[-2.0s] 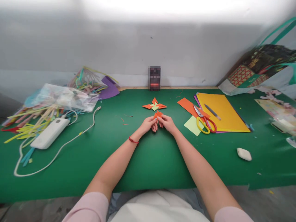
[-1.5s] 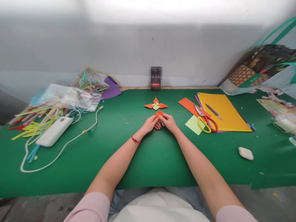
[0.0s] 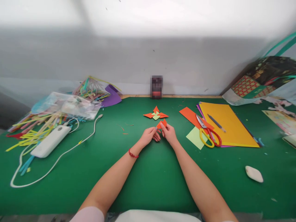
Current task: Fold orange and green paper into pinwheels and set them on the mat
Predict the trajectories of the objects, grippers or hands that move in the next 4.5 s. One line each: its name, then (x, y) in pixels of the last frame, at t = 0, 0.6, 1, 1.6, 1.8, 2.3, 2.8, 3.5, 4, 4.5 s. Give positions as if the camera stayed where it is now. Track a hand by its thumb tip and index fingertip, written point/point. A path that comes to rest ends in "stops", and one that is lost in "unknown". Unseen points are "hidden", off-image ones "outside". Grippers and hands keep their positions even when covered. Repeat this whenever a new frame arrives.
small folded orange paper piece: (162, 125) (162, 125) (162, 125) (159, 126) (159, 127) (158, 126) (159, 131) (161, 131) (162, 132) (161, 134)
left hand: (160, 126)/(160, 133) (158, 128)/(157, 133) (158, 127)/(157, 134) (160, 128)/(161, 129) (161, 128)/(160, 129) (158, 127)/(159, 128) (161, 130)/(158, 134) (162, 132)/(159, 134) (164, 137)/(163, 136) (164, 137)/(161, 139)
right hand: (161, 123)/(163, 130) (161, 123)/(164, 131) (161, 123)/(163, 131) (158, 127)/(159, 133) (158, 127)/(161, 134) (158, 125)/(159, 133) (158, 129)/(162, 138) (159, 132)/(163, 134) (160, 135)/(164, 134) (160, 134)/(164, 135)

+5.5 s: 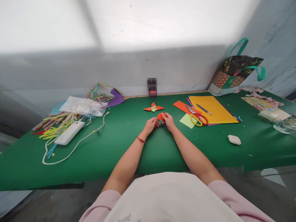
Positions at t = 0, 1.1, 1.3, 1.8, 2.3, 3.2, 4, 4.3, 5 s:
small folded orange paper piece: (160, 117) (157, 117) (157, 117) (159, 120) (159, 121) (155, 118) (155, 121) (156, 121) (157, 120)
right hand: (161, 112)/(162, 117) (159, 114)/(161, 119) (158, 114)/(161, 119) (157, 116)/(162, 121) (158, 116)/(160, 122) (157, 117)/(160, 125) (156, 117)/(160, 124) (157, 117)/(161, 124) (157, 116)/(160, 121)

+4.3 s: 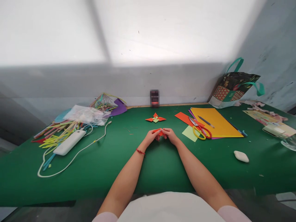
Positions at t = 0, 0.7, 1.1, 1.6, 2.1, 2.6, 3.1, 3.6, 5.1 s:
left hand: (162, 130)/(161, 135) (161, 130)/(159, 134) (161, 131)/(159, 135) (161, 132)/(159, 135) (160, 130)/(157, 134) (161, 129)/(157, 133) (160, 128)/(159, 134) (157, 126)/(161, 135) (156, 126)/(154, 130)
right hand: (160, 129)/(164, 136) (160, 127)/(163, 133) (160, 127)/(163, 134) (159, 128)/(161, 134) (159, 128)/(161, 134) (159, 128)/(162, 133) (160, 126)/(162, 131) (160, 128)/(163, 131) (160, 127)/(158, 129)

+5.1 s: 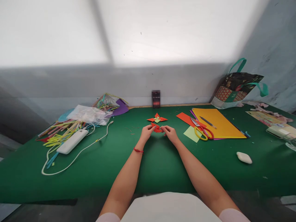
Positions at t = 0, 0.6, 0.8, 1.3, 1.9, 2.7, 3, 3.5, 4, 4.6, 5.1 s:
small folded orange paper piece: (157, 128) (160, 129) (160, 128) (157, 125) (157, 126) (161, 129) (161, 128) (162, 129) (163, 128) stops
left hand: (157, 126)/(155, 130) (160, 130)/(158, 133) (160, 130)/(158, 133) (156, 126)/(156, 130) (157, 127)/(156, 131) (159, 130)/(159, 133) (161, 131)/(161, 131) (163, 135)/(161, 132) (164, 135)/(162, 130) (162, 130)/(161, 131) (155, 128)/(159, 126)

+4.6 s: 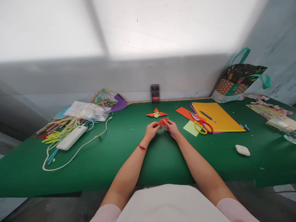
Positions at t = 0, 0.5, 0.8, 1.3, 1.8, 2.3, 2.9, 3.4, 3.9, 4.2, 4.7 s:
orange and green paper pinwheel: (156, 114) (156, 114) (156, 114) (156, 114) (156, 114) (156, 114) (156, 114) (156, 114) (157, 114) (158, 116) (159, 125)
left hand: (161, 125)/(161, 126) (155, 123)/(158, 121) (157, 122)/(159, 124) (159, 123)/(158, 125) (158, 122)/(158, 124) (159, 123)/(159, 124) (161, 124)/(159, 126) (155, 117)/(157, 118) (156, 114)/(152, 109) (155, 109)/(154, 108) (160, 126)/(158, 124)
right hand: (163, 120)/(163, 123) (161, 123)/(161, 121) (161, 123)/(161, 120) (158, 124)/(160, 122) (158, 125)/(160, 124) (158, 127)/(159, 125) (159, 123)/(161, 126) (165, 118)/(166, 122) (166, 116)/(166, 121) (164, 118)/(167, 121) (167, 118)/(167, 121)

